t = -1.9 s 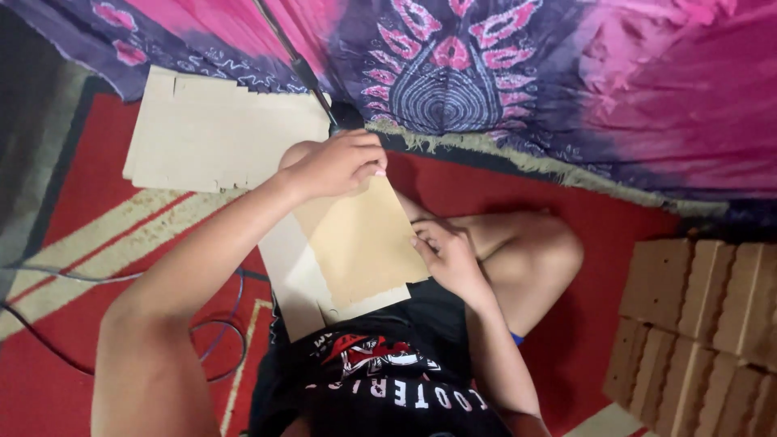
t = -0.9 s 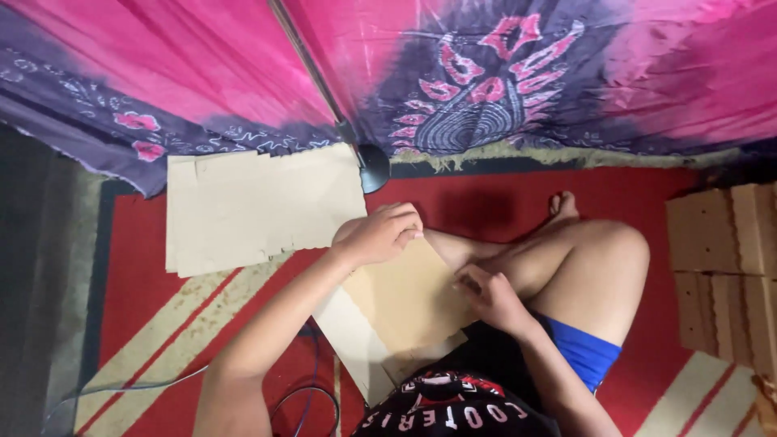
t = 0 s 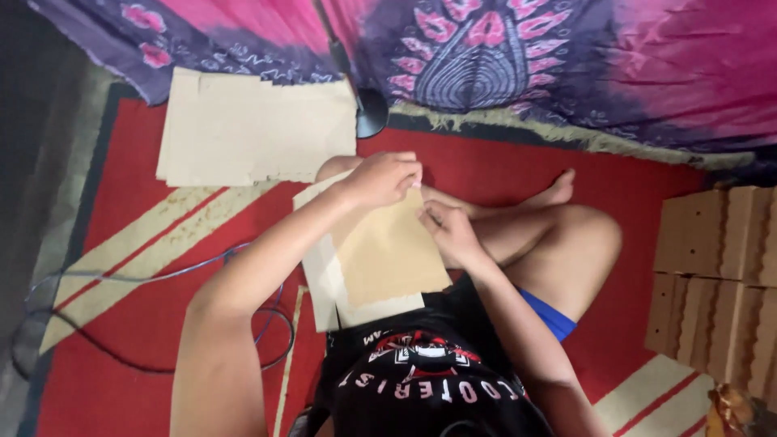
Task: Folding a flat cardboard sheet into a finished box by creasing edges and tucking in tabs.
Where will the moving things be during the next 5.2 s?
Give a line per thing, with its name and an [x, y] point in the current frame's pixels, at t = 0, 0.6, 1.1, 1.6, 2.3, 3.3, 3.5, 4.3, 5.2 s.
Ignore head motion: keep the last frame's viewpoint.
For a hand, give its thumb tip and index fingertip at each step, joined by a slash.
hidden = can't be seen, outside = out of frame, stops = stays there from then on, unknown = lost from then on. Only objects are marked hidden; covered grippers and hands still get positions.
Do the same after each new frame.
brown die-cut cardboard box blank: [376, 252] [361, 255] [364, 256] [363, 260] [363, 258] [364, 257] [360, 255] [330, 251] [335, 250]
left hand: [413, 182]/[408, 184] [397, 179]/[390, 181] [402, 185]/[396, 187] [401, 190]/[392, 191] [394, 186]/[392, 190] [405, 202]/[400, 203] [399, 200]/[394, 199] [372, 216]/[370, 210] [374, 185]/[338, 140]
right hand: [420, 214]/[415, 224] [416, 243]/[418, 244] [404, 217]/[402, 223] [413, 232]/[413, 238] [418, 244]/[417, 243] [414, 247]/[415, 246] [417, 250]/[419, 250] [395, 267]/[392, 265] [371, 232]/[370, 202]

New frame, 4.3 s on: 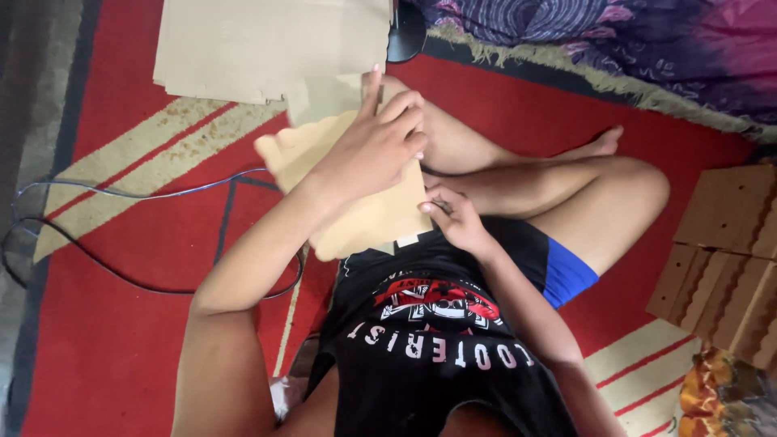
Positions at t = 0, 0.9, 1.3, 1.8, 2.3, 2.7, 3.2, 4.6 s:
brown die-cut cardboard box blank: [358, 182] [357, 181] [357, 185] [360, 180] [359, 182] [357, 181] [360, 184] [369, 153]
left hand: [413, 149]/[411, 142] [407, 112]/[375, 51] [407, 117]/[371, 52] [407, 113]/[376, 49] [400, 117]/[376, 65] [399, 114]/[364, 60] [396, 115]/[362, 60] [402, 178]/[387, 135]
right hand: [423, 208]/[421, 206] [400, 166]/[402, 132] [402, 175]/[406, 150] [422, 213]/[420, 198] [396, 158]/[399, 132] [405, 177]/[406, 148] [420, 216]/[419, 200] [439, 156]/[444, 136]

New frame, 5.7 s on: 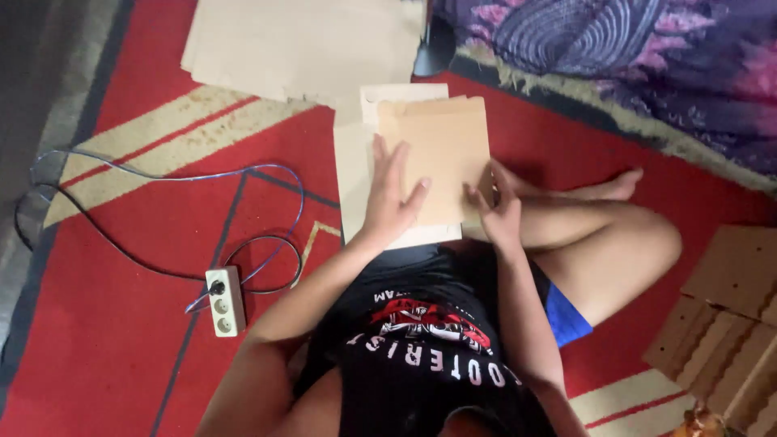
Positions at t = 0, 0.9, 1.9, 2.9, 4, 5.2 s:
brown die-cut cardboard box blank: [415, 168] [423, 161] [424, 161] [375, 173] [378, 186] [401, 177]
left hand: [427, 182]/[406, 142] [401, 159]/[376, 136] [416, 160]/[387, 127] [333, 173]/[313, 157] [430, 166]/[451, 158] [456, 123]/[449, 129]
right hand: [471, 190]/[493, 165] [487, 180]/[499, 158] [489, 187]/[493, 162] [429, 205]/[440, 175] [432, 204]/[445, 176] [455, 207]/[453, 214]

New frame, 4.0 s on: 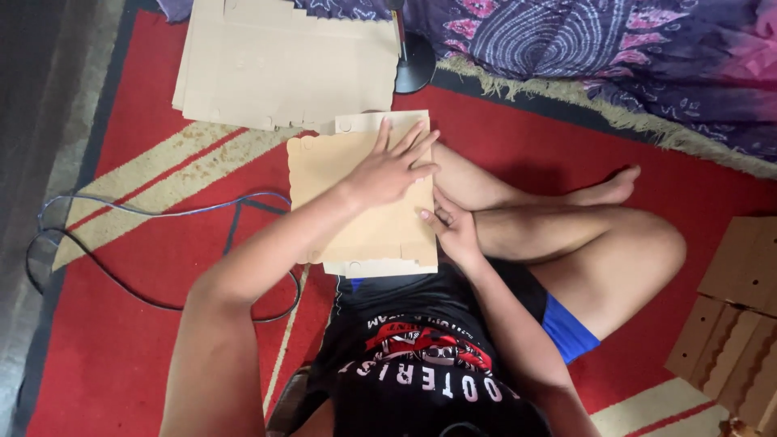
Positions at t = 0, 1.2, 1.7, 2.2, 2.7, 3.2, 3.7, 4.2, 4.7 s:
brown die-cut cardboard box blank: [364, 200] [385, 189] [391, 196] [386, 184] [390, 208] [395, 215] [405, 196] [397, 183] [395, 200]
left hand: [414, 177]/[435, 166] [433, 132]/[429, 138] [422, 105]/[420, 113] [423, 104]/[417, 99] [462, 160]/[465, 151] [454, 169]/[456, 164] [446, 130]/[441, 127] [438, 110]/[434, 104] [473, 163]/[469, 153]
right hand: [420, 214]/[431, 185] [442, 215]/[441, 222] [458, 210]/[458, 218] [455, 208]/[456, 208] [452, 185]/[453, 186] [449, 190]/[451, 194] [458, 194]/[458, 201] [460, 201]/[460, 205] [462, 175]/[461, 186]

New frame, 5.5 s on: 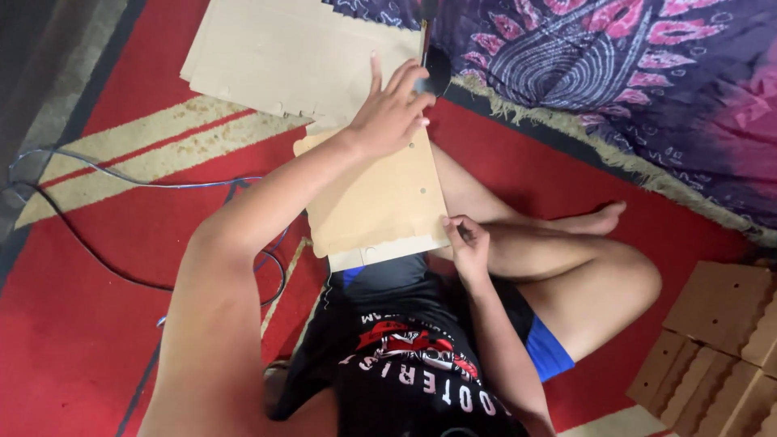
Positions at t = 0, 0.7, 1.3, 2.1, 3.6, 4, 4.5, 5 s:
brown die-cut cardboard box blank: [370, 194] [356, 185] [355, 183] [366, 167] [435, 180] [431, 175] [432, 180] [431, 174]
left hand: [425, 116]/[425, 106] [400, 243]/[397, 202] [354, 239]/[378, 228] [358, 200]/[344, 185] [387, 197]/[373, 155] [398, 170]/[360, 131] [396, 194]/[371, 153] [394, 267]/[380, 227]
right hand: [445, 221]/[442, 229] [402, 251]/[427, 202] [411, 240]/[414, 214] [417, 232]/[418, 220] [463, 214]/[475, 210] [468, 228]/[463, 218] [426, 258]/[464, 217] [357, 209]/[339, 174]

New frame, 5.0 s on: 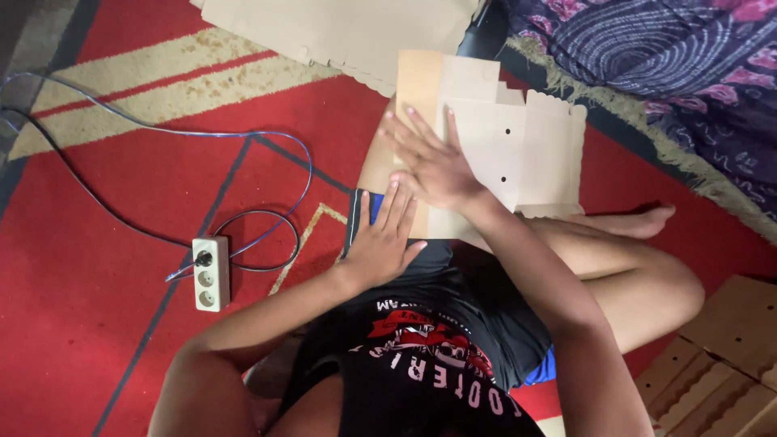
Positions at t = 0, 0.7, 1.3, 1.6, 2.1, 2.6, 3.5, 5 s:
brown die-cut cardboard box blank: [483, 148] [487, 147] [488, 149] [488, 149] [490, 148] [490, 147] [488, 149] [481, 164]
left hand: [425, 242]/[415, 198] [429, 247]/[417, 195] [426, 245]/[421, 196] [424, 244]/[424, 199] [424, 243]/[426, 201] [423, 244]/[425, 201] [422, 247]/[422, 204] [416, 235]/[431, 234]
right hand: [394, 175]/[380, 133] [387, 87]/[398, 50] [386, 86]/[395, 45] [386, 84]/[397, 39] [386, 86]/[392, 41] [385, 86]/[391, 41] [381, 87]/[391, 41] [458, 246]/[471, 195]

